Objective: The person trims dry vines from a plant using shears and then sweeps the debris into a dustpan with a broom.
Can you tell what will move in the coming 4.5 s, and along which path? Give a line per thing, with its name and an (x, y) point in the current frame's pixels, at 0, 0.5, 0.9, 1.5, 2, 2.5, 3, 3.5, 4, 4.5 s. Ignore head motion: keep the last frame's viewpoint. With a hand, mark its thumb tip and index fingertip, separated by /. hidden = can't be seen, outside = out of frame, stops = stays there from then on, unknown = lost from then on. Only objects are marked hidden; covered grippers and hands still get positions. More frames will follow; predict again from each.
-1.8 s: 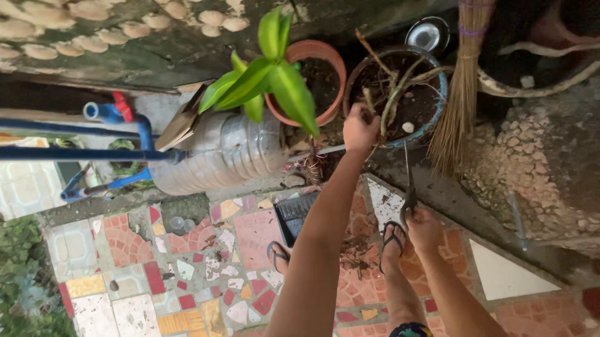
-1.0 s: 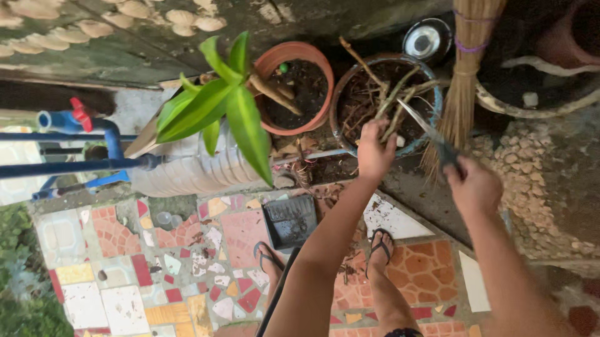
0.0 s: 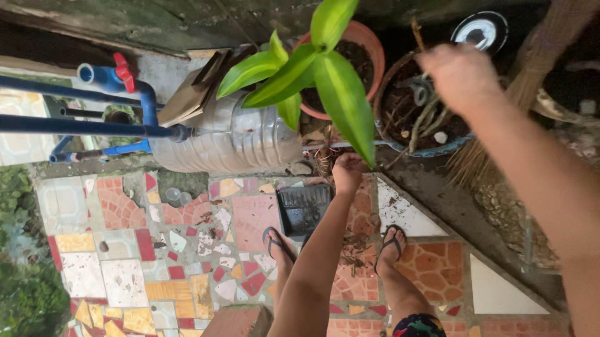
stick broom with purple tie: (525, 89) (514, 108) (542, 167) (529, 304) (332, 257) (333, 270) (345, 305) (315, 263) (357, 288) (323, 298)
black long-handled dustpan: (303, 211) (303, 211) (303, 211) (303, 220) (294, 210) (252, 243) (262, 242) (274, 227) (270, 235) (261, 233)
left hand: (364, 160)/(358, 157) (368, 158)/(366, 163) (363, 201)/(354, 200) (301, 306)/(294, 299) (269, 294)/(270, 282) (235, 311)/(239, 296) (240, 315)/(244, 303) (251, 311)/(253, 299) (241, 311)/(243, 302) (232, 305)/(231, 299)
right hand: (440, 66)/(425, 58) (545, 50)/(539, 36) (488, 148)/(492, 138) (503, 314)/(503, 328) (328, 273)/(333, 280) (329, 255)/(327, 260) (342, 326)/(351, 287) (300, 270)/(301, 273) (348, 314)/(363, 279) (317, 320)/(327, 284)

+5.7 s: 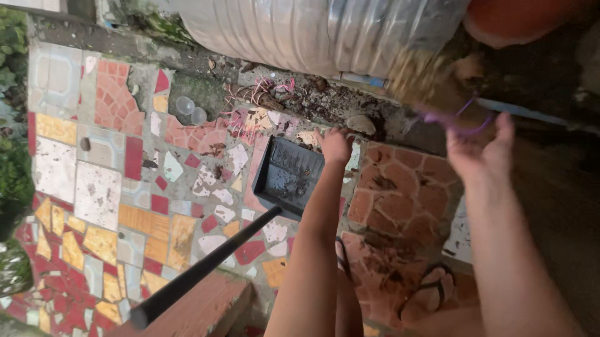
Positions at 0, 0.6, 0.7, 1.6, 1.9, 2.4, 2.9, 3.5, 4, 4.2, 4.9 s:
stick broom with purple tie: (455, 108) (492, 84) (504, 82) (552, 75) (546, 78) (493, 103) (537, 317) (414, 306) outside outside (434, 324)
flat gray stone: (361, 124) (363, 126) (365, 125) (440, 47) (451, 36) hidden hidden hidden hidden hidden hidden
left hand: (352, 139)/(351, 132) (352, 118)/(351, 115) (353, 119)/(352, 116) (438, 61)/(426, 54) (457, 57)/(450, 51) (426, 114)/(417, 89) (373, 205)/(367, 183) (306, 230)/(302, 206) (319, 239)/(314, 213) (316, 235)/(313, 210) (343, 245)/(339, 222)
right hand: (508, 115)/(478, 108) (547, 95)/(517, 79) (558, 99)/(527, 82) outside/(580, 81) outside/(575, 84) (553, 118)/(526, 107) (554, 302)/(537, 301) (411, 330)/(416, 286) outside outside (423, 324)/(442, 299)

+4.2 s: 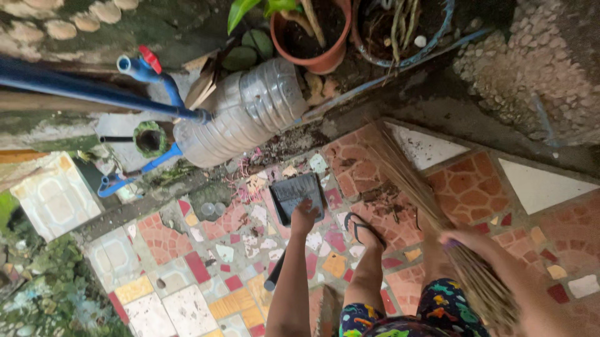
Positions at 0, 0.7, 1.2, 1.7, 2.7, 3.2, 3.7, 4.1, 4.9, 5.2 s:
stick broom with purple tie: (439, 223) (398, 204) (452, 182) (406, 220) (508, 246) (393, 226) (463, 258) (363, 211) (449, 223) (462, 235)
black long-handled dustpan: (297, 198) (297, 198) (297, 198) (297, 201) (308, 174) (297, 189) (317, 186) (308, 186) (310, 224) (340, 254)
left hand: (318, 206)/(310, 199) (334, 202)/(326, 195) (321, 204)/(314, 197) (297, 266)/(280, 251) (288, 252)/(284, 243) (293, 251)/(289, 247) (294, 254)/(290, 250) (300, 259)/(295, 255) (347, 313)/(339, 312) (352, 333)/(349, 332)
right hand: (441, 238)/(442, 210) (390, 206)/(395, 192) (437, 187)/(437, 191) (410, 234)/(405, 207) (478, 251)/(472, 261) (393, 240)/(386, 235) (448, 253)/(444, 256) (362, 221)/(361, 226) (531, 234)/(474, 218) (531, 225)/(496, 221)

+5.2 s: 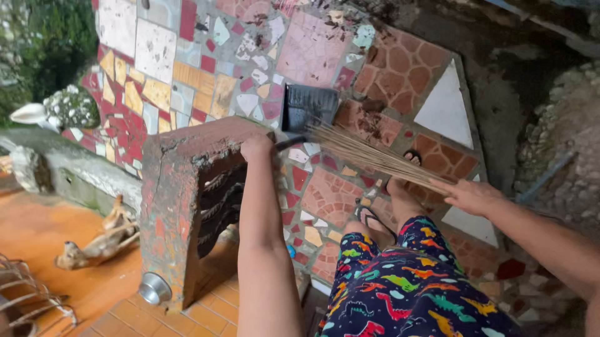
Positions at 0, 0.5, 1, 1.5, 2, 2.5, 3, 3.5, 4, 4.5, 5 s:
stick broom with purple tie: (403, 168) (447, 141) (410, 196) (419, 116) (421, 195) (409, 160) (452, 129) (441, 202) (407, 101) (333, 204) (338, 139)
black long-handled dustpan: (309, 110) (290, 117) (272, 91) (290, 116) (288, 170) (291, 213) (303, 220) (290, 215) (303, 209) (319, 228) (291, 203)
left hand: (269, 149)/(267, 148) (264, 176)/(260, 174) (263, 158)/(254, 156) (273, 185)/(270, 179) (280, 237)/(276, 230) (304, 266)/(300, 263) (320, 275)/(314, 272) (305, 272)/(300, 270) (324, 265)/(319, 264) (328, 275)/(326, 273) (307, 251)/(307, 249)
right hand: (449, 201)/(434, 180) (497, 179)/(483, 154) (410, 199)/(405, 196) (470, 145)/(449, 124) (438, 213)/(420, 199) (451, 179)/(430, 161) (499, 133)/(478, 122) (463, 210)/(438, 201) (442, 118)/(426, 101) (358, 205)/(342, 196) (367, 153)/(357, 139)

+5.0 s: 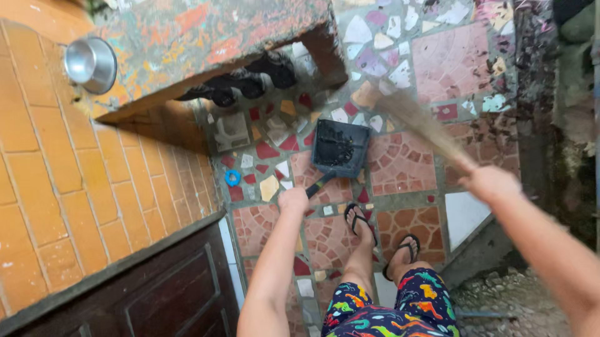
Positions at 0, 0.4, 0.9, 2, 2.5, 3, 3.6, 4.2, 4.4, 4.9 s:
stick broom with purple tie: (448, 148) (491, 120) (437, 78) outside outside outside outside outside outside (581, 29)
black long-handled dustpan: (340, 148) (369, 136) (409, 79) (421, 11) outside outside outside outside outside outside
left hand: (303, 198)/(300, 195) (322, 173)/(319, 170) (364, 127)/(358, 126) (367, 53)/(364, 54) (383, 1)/(378, 9) outside outside/(386, 1) outside outside outside
right hand: (461, 183)/(461, 164) (501, 141)/(501, 118) (446, 97)/(443, 77) (536, 20)/outside outside outside outside outside outside (575, 58)/(596, 52)

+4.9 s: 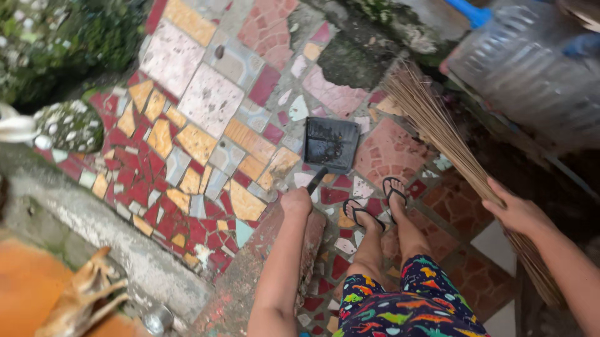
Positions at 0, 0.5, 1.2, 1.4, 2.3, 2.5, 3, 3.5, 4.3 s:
stick broom with purple tie: (469, 168) (520, 260) (475, 214) (534, 285) (401, 178) (476, 233) (445, 175) (408, 137) (404, 143)
black long-handled dustpan: (331, 145) (368, 135) (396, 137) (394, 138) (360, 140) (361, 138) (348, 141) (340, 123) (340, 103)
left hand: (304, 194)/(303, 195) (311, 188)/(312, 184) (335, 180)/(332, 177) (333, 181)/(331, 176) (310, 187)/(308, 183) (307, 185)/(307, 180) (296, 188)/(297, 185) (292, 176)/(292, 173) (298, 153)/(297, 154)
right hand: (485, 204)/(493, 178) (515, 242)/(507, 246) (475, 223)/(483, 209) (517, 277)/(509, 277) (400, 186)/(411, 172) (475, 245)/(482, 234) (436, 158)/(430, 161) (407, 150)/(417, 127) (392, 131)/(387, 135)

